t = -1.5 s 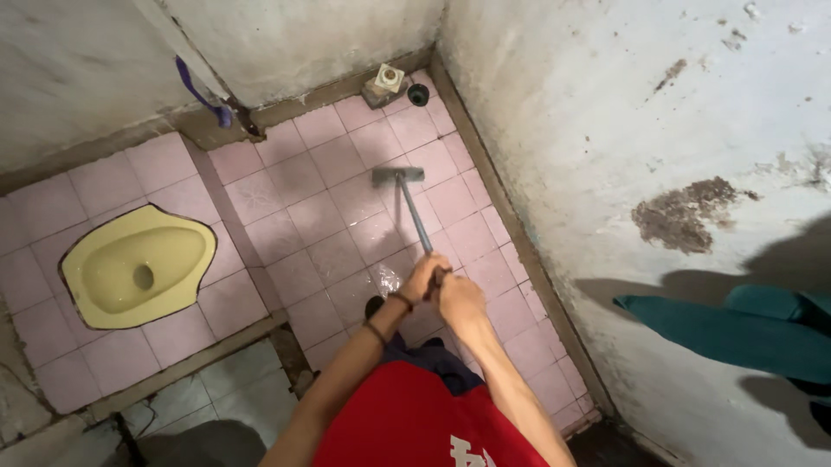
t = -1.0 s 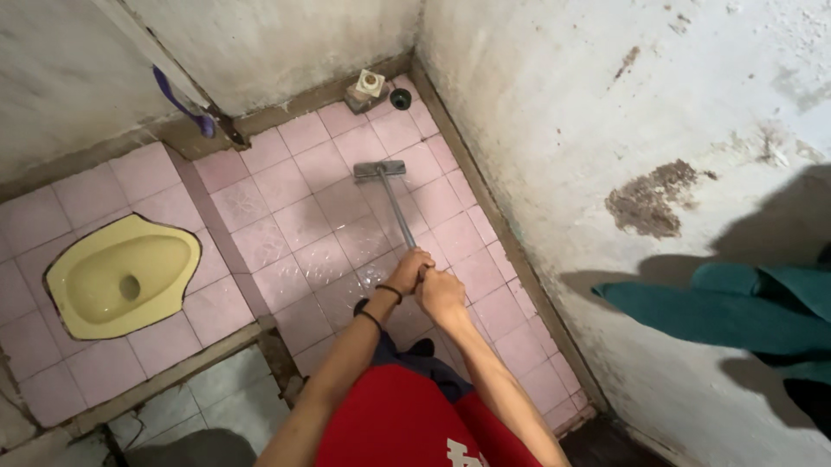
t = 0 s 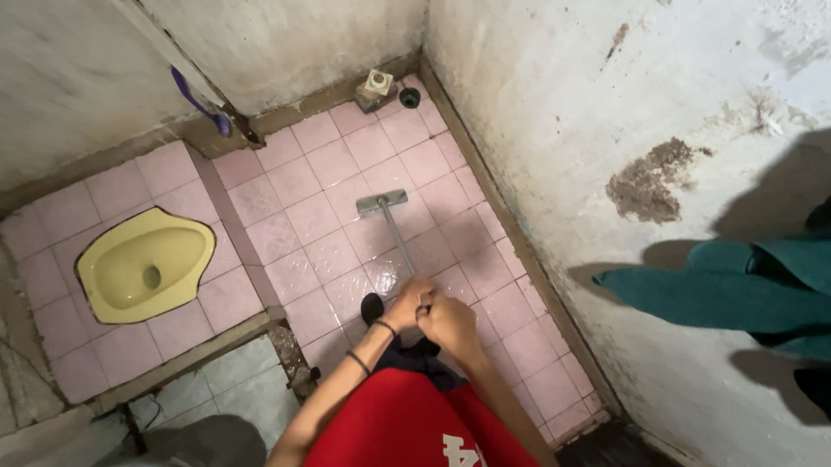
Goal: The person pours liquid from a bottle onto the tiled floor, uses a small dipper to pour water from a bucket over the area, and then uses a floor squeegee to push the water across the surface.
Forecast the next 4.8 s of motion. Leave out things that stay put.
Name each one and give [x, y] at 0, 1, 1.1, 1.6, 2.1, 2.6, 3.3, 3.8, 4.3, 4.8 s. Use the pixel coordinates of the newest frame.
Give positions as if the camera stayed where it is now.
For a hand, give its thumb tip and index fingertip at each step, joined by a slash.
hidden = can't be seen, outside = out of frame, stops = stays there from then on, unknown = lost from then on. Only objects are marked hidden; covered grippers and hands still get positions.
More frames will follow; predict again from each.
gray long-handled floor squeegee: [399, 239] [385, 234] [384, 235] [363, 196] [360, 180] [353, 194] [369, 184] [367, 207] [370, 188] [357, 178]
left hand: [433, 307]/[427, 296] [427, 288]/[422, 285] [420, 289]/[416, 288] [393, 276]/[389, 267] [381, 243]/[375, 251] [376, 271]/[371, 268] [393, 240]/[391, 246] [390, 289]/[387, 284] [393, 263]/[387, 262] [377, 246]/[371, 245]
right hand: [422, 308]/[429, 299] [413, 300]/[419, 299] [413, 302]/[412, 299] [379, 270]/[384, 273] [358, 249]/[365, 258] [358, 269]/[370, 275] [370, 258]/[379, 260] [374, 289]/[393, 294] [374, 259]/[383, 265] [345, 248]/[353, 241]

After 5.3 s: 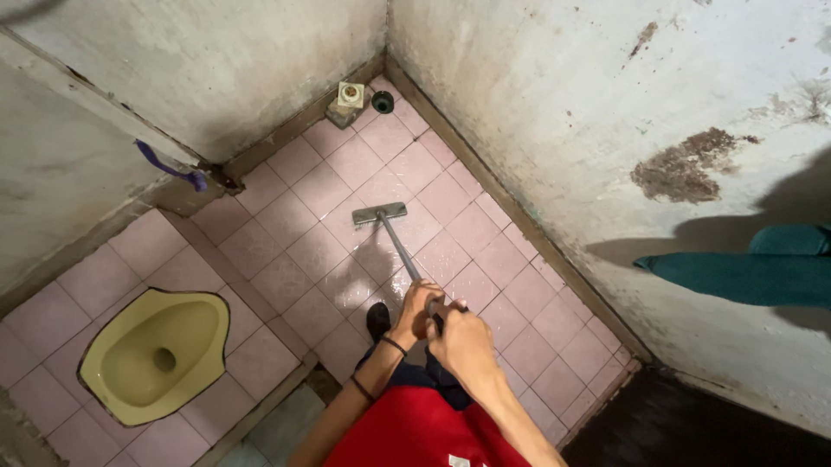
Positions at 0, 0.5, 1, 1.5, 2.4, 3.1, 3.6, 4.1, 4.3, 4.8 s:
gray long-handled floor squeegee: [400, 248] [402, 229] [404, 219] [404, 248] [411, 232] [418, 225] [419, 236] [415, 232] [414, 209] [404, 170]
left hand: [444, 298]/[435, 307] [445, 292]/[434, 294] [445, 281]/[435, 283] [444, 314]/[440, 307] [448, 289]/[441, 294] [449, 288]/[444, 287] [456, 290]/[450, 296] [455, 294]/[451, 301] [448, 270]/[446, 272] [451, 240]/[440, 244]
right hand: [431, 326]/[445, 325] [431, 307]/[440, 304] [433, 297]/[435, 291] [438, 336]/[438, 327] [439, 317]/[437, 313] [441, 309]/[445, 308] [447, 314]/[451, 313] [449, 317]/[448, 314] [442, 296]/[447, 296] [435, 245]/[442, 244]

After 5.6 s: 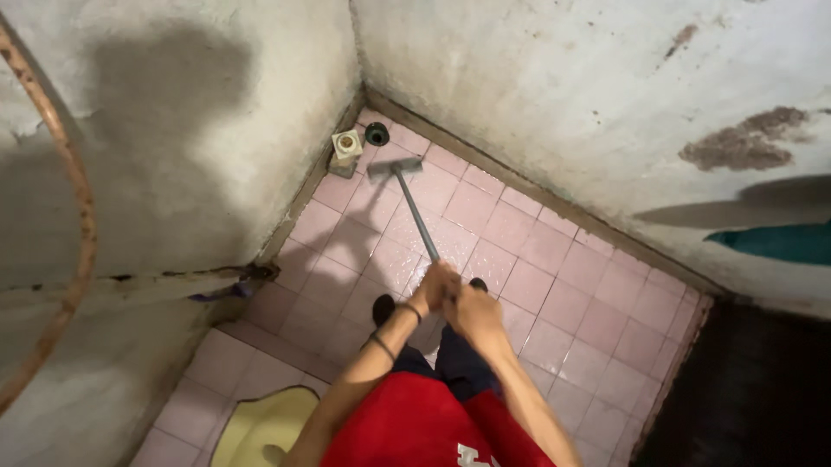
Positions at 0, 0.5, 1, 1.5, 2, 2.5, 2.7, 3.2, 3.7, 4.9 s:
gray long-handled floor squeegee: [417, 215] [402, 236] [403, 215] [408, 213] [410, 240] [409, 250] [411, 225] [396, 266] [409, 222] [409, 221]
left hand: [457, 297]/[451, 291] [440, 317]/[435, 315] [437, 291]/[433, 294] [436, 291]/[431, 292] [445, 325]/[434, 320] [444, 310]/[426, 320] [444, 288]/[426, 294] [443, 324]/[425, 335] [440, 289]/[421, 291] [444, 293]/[426, 295]
right hand: [448, 302]/[457, 297] [436, 324]/[440, 321] [432, 303]/[433, 302] [428, 298]/[430, 293] [428, 346]/[435, 333] [421, 348]/[431, 335] [419, 314]/[426, 311] [425, 365]/[435, 362] [422, 312]/[431, 311] [432, 316]/[436, 298]

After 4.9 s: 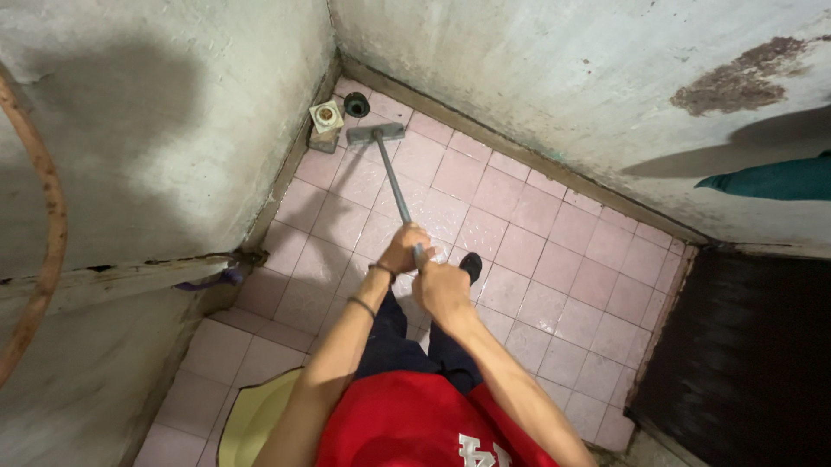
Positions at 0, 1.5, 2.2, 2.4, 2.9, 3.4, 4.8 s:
gray long-handled floor squeegee: [393, 180] [377, 239] [381, 198] [383, 228] [389, 168] [391, 221] [389, 196]
left hand: [437, 252]/[419, 255] [426, 314]/[406, 318] [421, 269]/[411, 273] [431, 301]/[411, 306] [427, 235]/[410, 238] [442, 299]/[422, 304] [435, 268]/[419, 272]
right hand: [424, 276]/[428, 257] [404, 348]/[415, 347] [411, 294]/[421, 283] [412, 337]/[423, 321] [416, 255]/[426, 243] [425, 324]/[433, 310] [424, 294]/[430, 284]

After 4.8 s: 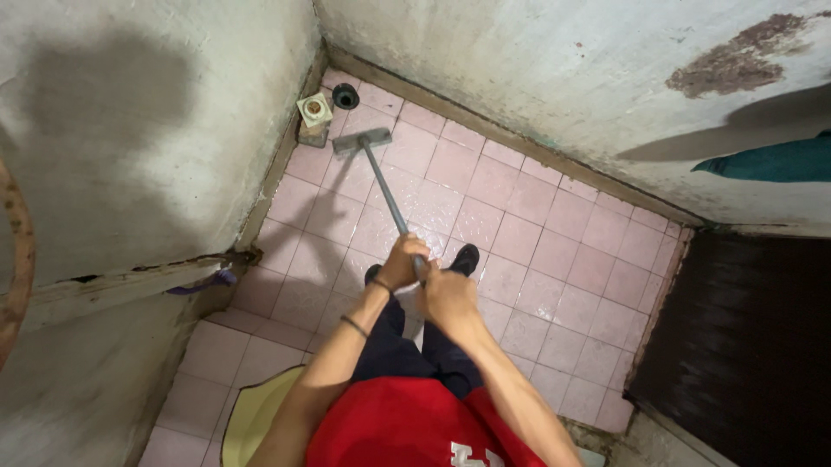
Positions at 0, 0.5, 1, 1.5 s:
gray long-handled floor squeegee: [386, 189] [389, 180] [392, 200] [390, 158]
left hand: [436, 261]/[420, 265] [436, 255]/[426, 258] [451, 285]/[422, 281] [437, 233]/[422, 231]
right hand: [426, 287]/[432, 277] [432, 280]/[437, 267] [421, 313]/[425, 281] [421, 252]/[423, 235]

